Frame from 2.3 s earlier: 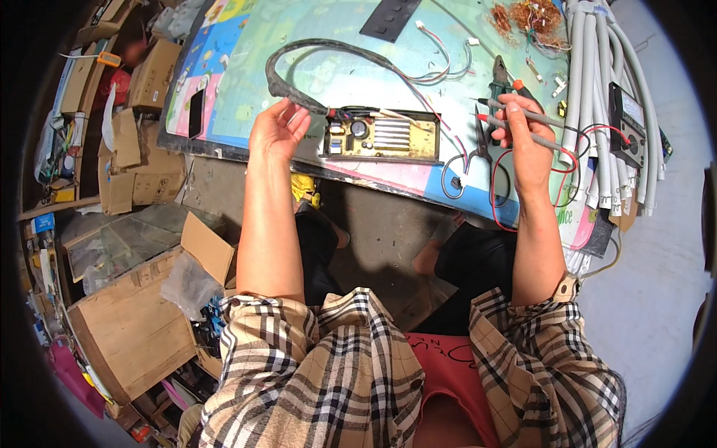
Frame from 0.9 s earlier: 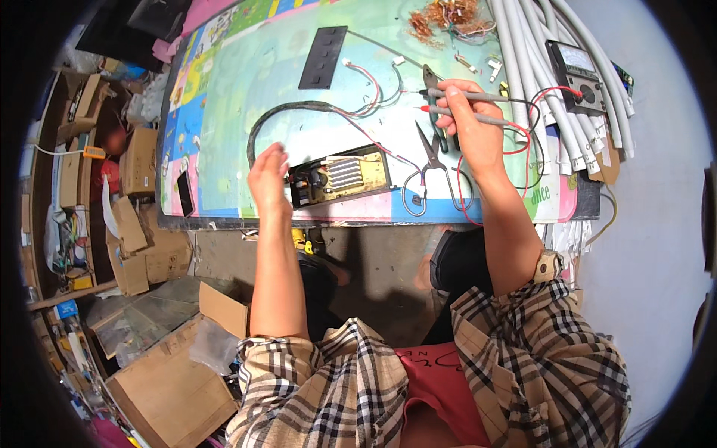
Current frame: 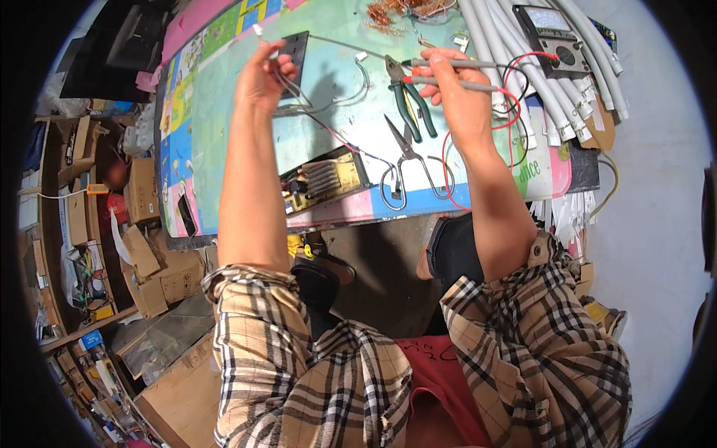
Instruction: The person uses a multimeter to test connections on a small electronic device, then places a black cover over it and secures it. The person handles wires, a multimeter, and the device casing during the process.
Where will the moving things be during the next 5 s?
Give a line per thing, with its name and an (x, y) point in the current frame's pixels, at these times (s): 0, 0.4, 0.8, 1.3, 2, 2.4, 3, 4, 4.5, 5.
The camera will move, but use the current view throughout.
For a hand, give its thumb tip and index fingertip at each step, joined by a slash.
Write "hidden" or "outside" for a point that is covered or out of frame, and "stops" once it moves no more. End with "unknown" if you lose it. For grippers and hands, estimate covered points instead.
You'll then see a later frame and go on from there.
pair of grey multimeter probes: (454, 74) (440, 76) (408, 103) (386, 135) (388, 136) (387, 136) (393, 133) (384, 143) stops
black-sleeved wire harness with white connectors: (294, 109) (284, 121) (278, 119) stops
left hand: (266, 43)/(283, 47) (252, 152)/(270, 139) (322, 170)/(327, 164) (321, 175)/(328, 171) (326, 176)/(332, 174) (328, 177)/(333, 175) (328, 179)/(332, 177) (321, 180)/(323, 180) (318, 179)/(320, 179) unknown
right hand: (435, 56)/(423, 57) (422, 62)/(414, 65) (390, 88)/(375, 101) (366, 126)/(352, 140) (368, 127)/(355, 142) (363, 133)/(355, 142) (360, 138)/(355, 146) (353, 145)/(349, 153) stops

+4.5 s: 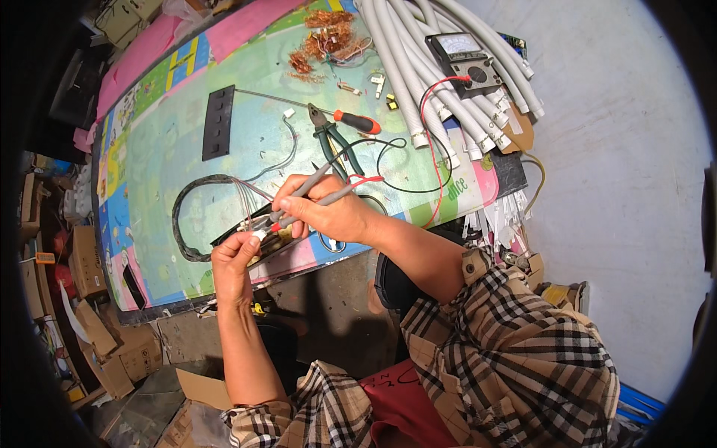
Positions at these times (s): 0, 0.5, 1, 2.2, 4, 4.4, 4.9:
black-sleeved wire harness with white connectors: (210, 179) (208, 181) (206, 184) (198, 187) (200, 184) (200, 184) (208, 180)
right hand: (282, 202)/(283, 211) (283, 203)/(280, 211) (281, 206)/(281, 216) (294, 193)/(282, 202) (289, 190)/(283, 199) (288, 191)/(284, 195) (281, 202)/(279, 204)

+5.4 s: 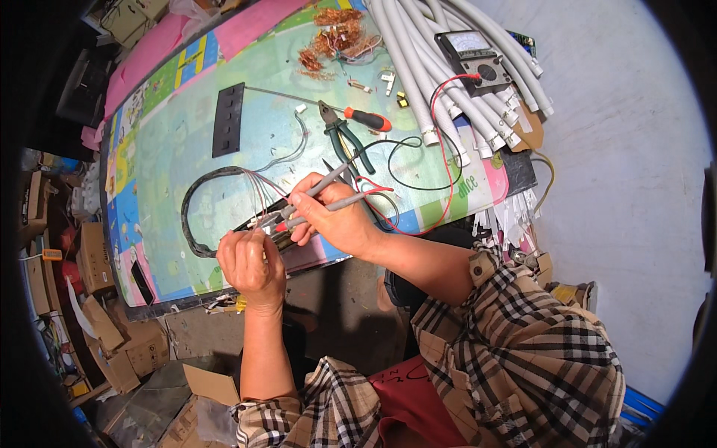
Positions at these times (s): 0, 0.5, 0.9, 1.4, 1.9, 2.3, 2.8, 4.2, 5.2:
pair of grey multimeter probes: (319, 200) (330, 181) (367, 132) (373, 121) (393, 111) (401, 108) (366, 127) (346, 145) (342, 153)
left hand: (261, 236)/(263, 233) (261, 230)/(260, 229) (258, 228)/(251, 221) (252, 205)/(245, 192) (311, 129)/(290, 112) (307, 119)/(293, 116) (267, 135)/(279, 127) (274, 148)/(281, 143) (275, 149)/(283, 145)
right hand: (295, 196)/(295, 203) (317, 169)/(311, 179) (361, 116)/(348, 125) (372, 103)/(361, 111) (388, 93)/(376, 100) (396, 90)/(382, 96) (356, 110)/(344, 119) (325, 135)/(317, 140) (315, 146)/(312, 148)

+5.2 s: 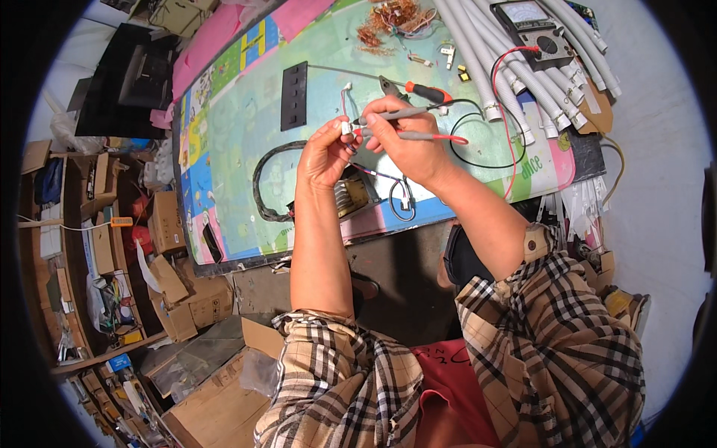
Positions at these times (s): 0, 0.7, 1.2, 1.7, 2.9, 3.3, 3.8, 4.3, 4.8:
pair of grey multimeter probes: (399, 125) (394, 131) (405, 125) (429, 95) (440, 86) (434, 87) (380, 131) (353, 166) (356, 169)
circuit board in black casing: (351, 193) (351, 193) (351, 193) (351, 193) (351, 193) (351, 193) (334, 200) (332, 201) (327, 202)
black-sleeved wire harness with white connectors: (288, 146) (283, 148) (286, 146) (273, 151) (295, 140) (293, 129) stops
left hand: (338, 122)/(346, 117) (337, 125)/(345, 122) (331, 129)/(337, 124) (328, 107)/(334, 97) (356, 173)/(360, 175) (273, 177)/(280, 166) (302, 226)/(304, 222) (297, 230)/(300, 226) (293, 229)/(296, 222)
right hand: (371, 119)/(369, 120) (369, 122)/(369, 126) (380, 113)/(379, 122) (409, 80)/(404, 90) (425, 71)/(415, 77) (419, 76)/(410, 81) (355, 132)/(357, 130) (336, 165)/(341, 168) (340, 169)/(339, 172)

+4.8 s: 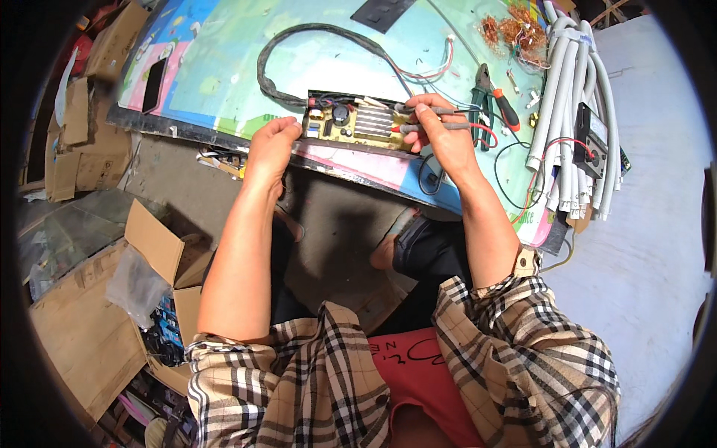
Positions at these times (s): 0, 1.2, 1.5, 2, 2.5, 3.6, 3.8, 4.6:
pair of grey multimeter probes: (432, 119) (437, 139) (435, 136) (432, 134) (432, 133) (442, 123) (446, 118) (442, 117)
circuit board in black casing: (360, 122) (376, 129) (374, 128) (370, 126) (369, 127) (381, 127) stops
left hand: (299, 123)/(300, 118) (298, 125)/(295, 120) (298, 124)/(297, 119) (298, 123)/(297, 119) (298, 124)/(298, 119) (314, 123)/(316, 121) stops
right hand: (420, 106)/(409, 107) (427, 131)/(426, 125) (425, 127)/(424, 124) (421, 124)/(420, 121) (421, 124)/(420, 121) (427, 120)/(423, 123) (430, 112)/(422, 120) (430, 107)/(420, 115)

